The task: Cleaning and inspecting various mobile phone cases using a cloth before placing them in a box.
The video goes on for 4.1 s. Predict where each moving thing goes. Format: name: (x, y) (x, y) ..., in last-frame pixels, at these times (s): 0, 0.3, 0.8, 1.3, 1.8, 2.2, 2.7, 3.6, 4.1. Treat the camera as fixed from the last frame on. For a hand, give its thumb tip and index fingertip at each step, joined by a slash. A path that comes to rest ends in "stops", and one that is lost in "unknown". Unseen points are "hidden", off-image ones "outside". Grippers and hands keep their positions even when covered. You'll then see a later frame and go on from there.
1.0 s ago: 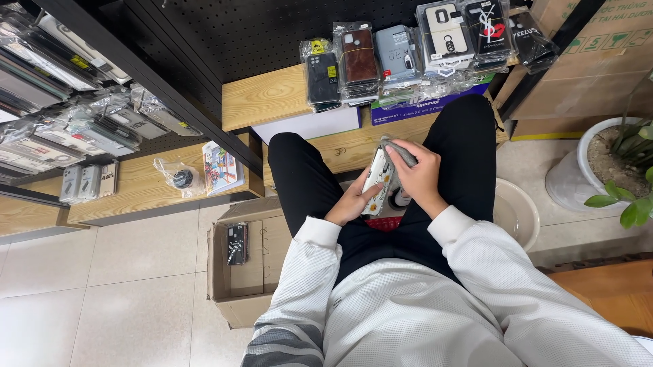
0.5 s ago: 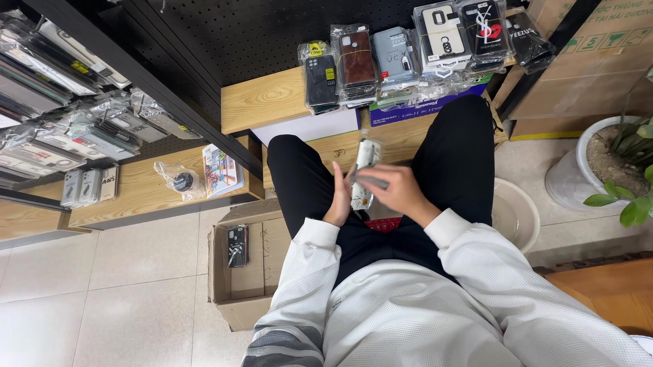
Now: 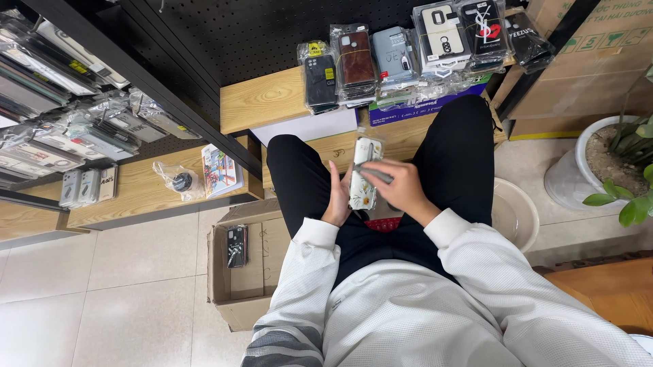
white daisy-print phone case: (364, 174) (341, 163) (345, 163) (292, 154) (276, 191) (286, 176) (283, 174) hidden hidden
grey cleaning cloth: (374, 174) (360, 194) (372, 178) (385, 173) (375, 176) (371, 178) (370, 182) (378, 176) (302, 78)
stack of wrapped white phone cases: hidden hidden hidden hidden (290, 168) (290, 168) (286, 169) (277, 172) (268, 94)
left hand: (328, 159)/(359, 154) (310, 161)/(334, 150) (330, 158)/(349, 155) (285, 155)/(291, 145) (273, 188)/(262, 189) (282, 180)/(275, 176) (288, 177)/(272, 178) (291, 179)/(273, 176) (289, 88)/(272, 77)
right hand: (365, 171)/(357, 165) (354, 194)/(345, 190) (362, 177)/(356, 170) (379, 154)/(381, 151) (381, 164)/(380, 166) (375, 166)/(375, 168) (373, 172)/(372, 172) (378, 164)/(379, 167) (296, 82)/(285, 44)

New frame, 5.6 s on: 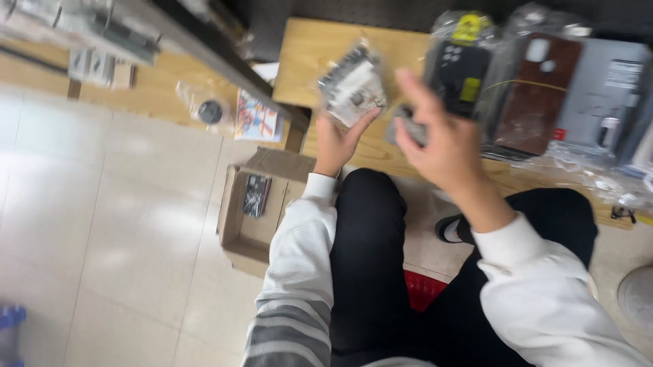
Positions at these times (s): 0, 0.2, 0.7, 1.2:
grey cleaning cloth: (406, 126) (412, 159) (341, 238) (324, 223)
stack of wrapped white phone cases: (353, 86) (312, 140) (302, 201) (253, 218)
left hand: (380, 116)/(357, 90) (330, 172)/(293, 129) (281, 255)/(264, 202) (250, 233)/(254, 238)
right hand: (401, 124)/(409, 114) (382, 169)/(394, 97) (303, 224)/(300, 184) (305, 225)/(297, 193)

